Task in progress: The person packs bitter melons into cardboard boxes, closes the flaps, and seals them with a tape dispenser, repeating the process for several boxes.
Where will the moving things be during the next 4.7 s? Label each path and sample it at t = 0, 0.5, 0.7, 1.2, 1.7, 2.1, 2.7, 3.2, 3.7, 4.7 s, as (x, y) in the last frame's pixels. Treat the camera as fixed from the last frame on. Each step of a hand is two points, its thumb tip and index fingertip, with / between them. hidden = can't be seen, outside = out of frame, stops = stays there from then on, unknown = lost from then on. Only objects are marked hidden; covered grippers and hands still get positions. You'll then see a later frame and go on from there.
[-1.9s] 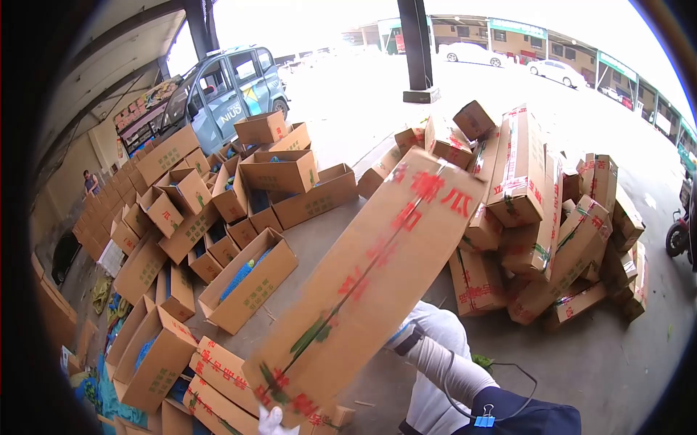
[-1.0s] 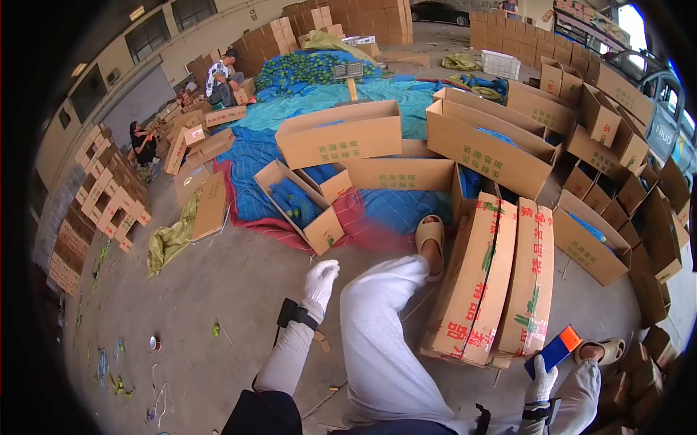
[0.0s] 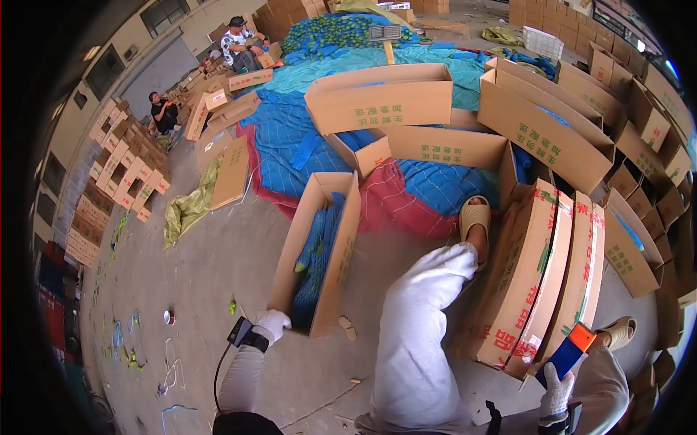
blue and orange tape dispenser: (566, 355) (564, 364) (579, 368) (612, 379) (629, 400) (652, 381) (659, 364) (644, 344) (642, 344) (644, 300)
long cardboard box of bitter melons: (316, 252) (305, 322) (301, 299) (546, 213) (567, 304) (552, 298) (552, 298) (552, 298) (560, 302) (549, 306)
left hand: (285, 331)/(286, 327) (320, 338)/(313, 328) (299, 318)/(296, 305) (573, 324)/(576, 296) (587, 364)/(589, 346) (563, 325)/(578, 301) (607, 361)/(627, 336) (542, 213)/(539, 207) (565, 308)/(552, 273) (569, 310)/(578, 273)
right hand: (550, 365)/(548, 365) (547, 374)/(545, 369) (565, 375)/(562, 371) (604, 384)/(602, 376) (624, 399)/(624, 393) (643, 382)/(644, 374) unknown

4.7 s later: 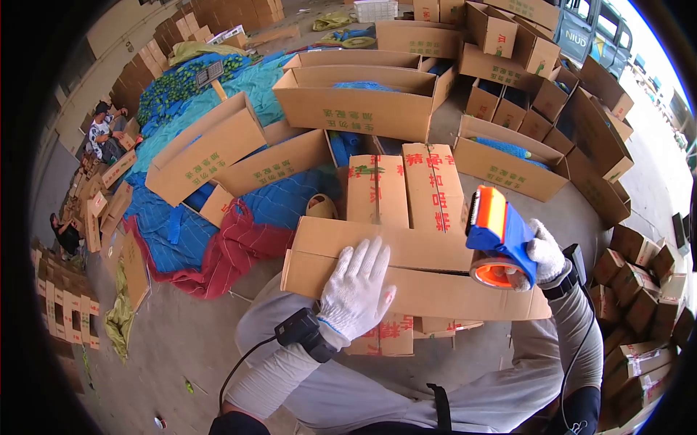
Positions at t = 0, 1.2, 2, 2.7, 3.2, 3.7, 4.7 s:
blue and orange tape dispenser: (499, 237) (447, 266) (500, 267) (504, 268) (504, 267) (506, 267) (476, 270)
left hand: (390, 288)/(383, 248) (345, 232)/(362, 225) (407, 341)/(413, 328) (341, 326)/(383, 325) (371, 332)/(420, 355) (380, 327)/(392, 341) (250, 221)/(255, 244)
right hand: (518, 256)/(492, 254) (464, 283)/(466, 276) (511, 268)/(528, 268) (521, 266)/(533, 267) (522, 264)/(532, 267) (523, 265)/(529, 266) (481, 271)/(497, 261)

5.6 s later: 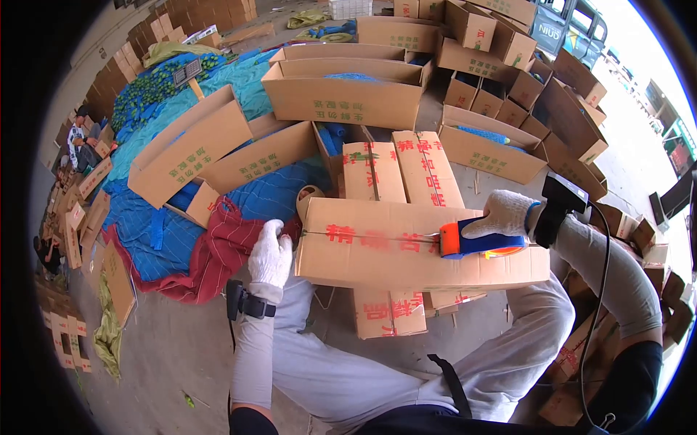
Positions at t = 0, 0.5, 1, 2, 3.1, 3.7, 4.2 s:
blue and orange tape dispenser: (479, 239) (486, 237) (545, 265) (564, 249) (543, 263) (567, 334) (538, 354)
long cardboard box of bitter melons: (419, 246) (442, 251) (483, 245) (472, 248) (463, 242) (453, 246) (453, 246)
left hand: (298, 238)/(289, 223) (427, 231)/(426, 196) (430, 232)/(431, 196) (498, 264)/(503, 229) (501, 268)/(506, 232) (582, 296)/(583, 304) (565, 211)/(564, 217)
right hand: (464, 232)/(492, 226) (478, 238)/(500, 230) (547, 262)/(546, 266) (555, 248)/(560, 246) (543, 249)/(550, 247) (567, 349)/(565, 340) (539, 369)/(533, 364)

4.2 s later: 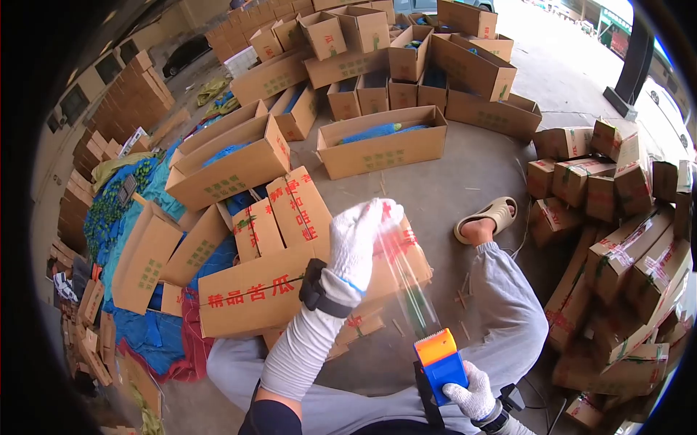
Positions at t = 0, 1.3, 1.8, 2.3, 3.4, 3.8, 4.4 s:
blue and orange tape dispenser: (441, 365) (413, 265) (404, 302) (290, 236) (451, 362) (434, 375) (427, 369)
long cardboard box of bitter melons: (310, 277) (310, 277) (291, 290) (311, 311) (344, 295) (344, 295) (337, 299)
left hand: (374, 204)/(388, 207) (387, 207)/(390, 209) (226, 289)/(231, 284) (353, 329)/(381, 333) (444, 321)/(464, 325) (429, 241)/(427, 233) (436, 283)/(439, 278)
right hand: (441, 385)/(443, 376) (410, 259)/(403, 246) (380, 307)/(386, 299) (295, 253)/(305, 249) (440, 393)/(440, 380) (426, 401)/(423, 396) (411, 379)/(406, 365)

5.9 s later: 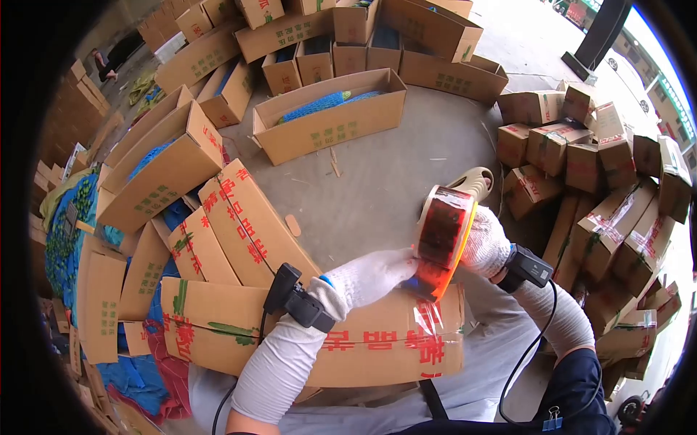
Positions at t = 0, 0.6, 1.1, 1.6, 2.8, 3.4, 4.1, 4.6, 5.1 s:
blue and orange tape dispenser: (441, 241) hidden hidden (428, 335) (302, 320) (496, 348) (342, 206) (361, 188) (457, 231)
long cardboard box of bitter melons: (314, 332) (311, 314) (594, 145) hidden (551, 80) stops
long cardboard box of bitter melons: (158, 169) (158, 169) (158, 169) (158, 169) (150, 189) (221, 301) (223, 294) (221, 298) (213, 305)
bitter melon in blue foam net: hidden hidden hidden hidden (110, 184) (184, 363) (145, 342) (145, 342) (187, 309)
left hand: (416, 260)/(423, 266) (180, 304)/(174, 281) (558, 329)/(565, 275) (241, 404)/(237, 388) (124, 225)/(115, 219) (195, 383)/(170, 364) (141, 355)/(141, 343) (195, 327)/(185, 290) (194, 324)/(180, 291)
right hand: (435, 243)/(426, 224) (420, 293)/(413, 288) (603, 195)/(595, 181) (417, 352)/(418, 325) (310, 343)/(300, 328) (509, 366)/(492, 319) (361, 191)/(342, 200) (398, 166)/(368, 187) (479, 224)/(456, 225)

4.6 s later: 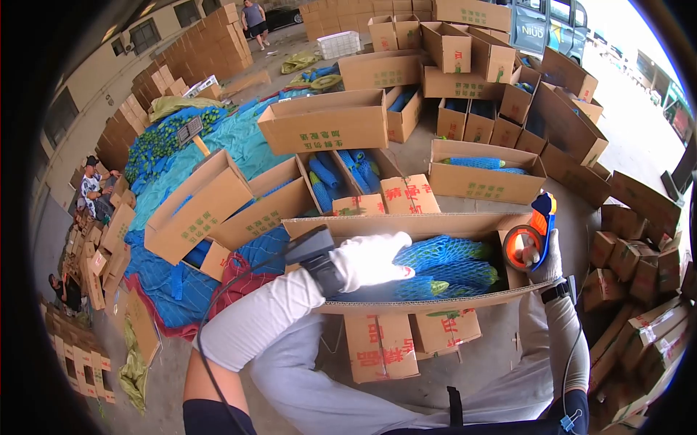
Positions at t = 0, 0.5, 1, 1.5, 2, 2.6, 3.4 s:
blue and orange tape dispenser: (531, 234) (565, 284) (555, 287) (560, 282) (508, 236) (557, 201) (445, 229)
long cardboard box of bitter melons: (414, 263) (412, 264) (412, 264) (412, 264) (408, 264) (407, 262) (391, 272)
bitter melon in blue foam net: (430, 252) (423, 253) (372, 264) (377, 270) (368, 261) (368, 261) hidden
left hand: (408, 271)/(399, 243) (373, 273)/(379, 243) (311, 281)/(316, 257) (372, 293)/(379, 259) (303, 290)/(299, 286) (351, 274)/(335, 253) (396, 284)/(385, 253)
right hand: (555, 229)/(536, 234) (579, 283)/(565, 280) (569, 287)/(555, 285) (573, 282)/(560, 279) (518, 241)/(502, 240) (573, 201)/(551, 207) (457, 238)/(443, 246)

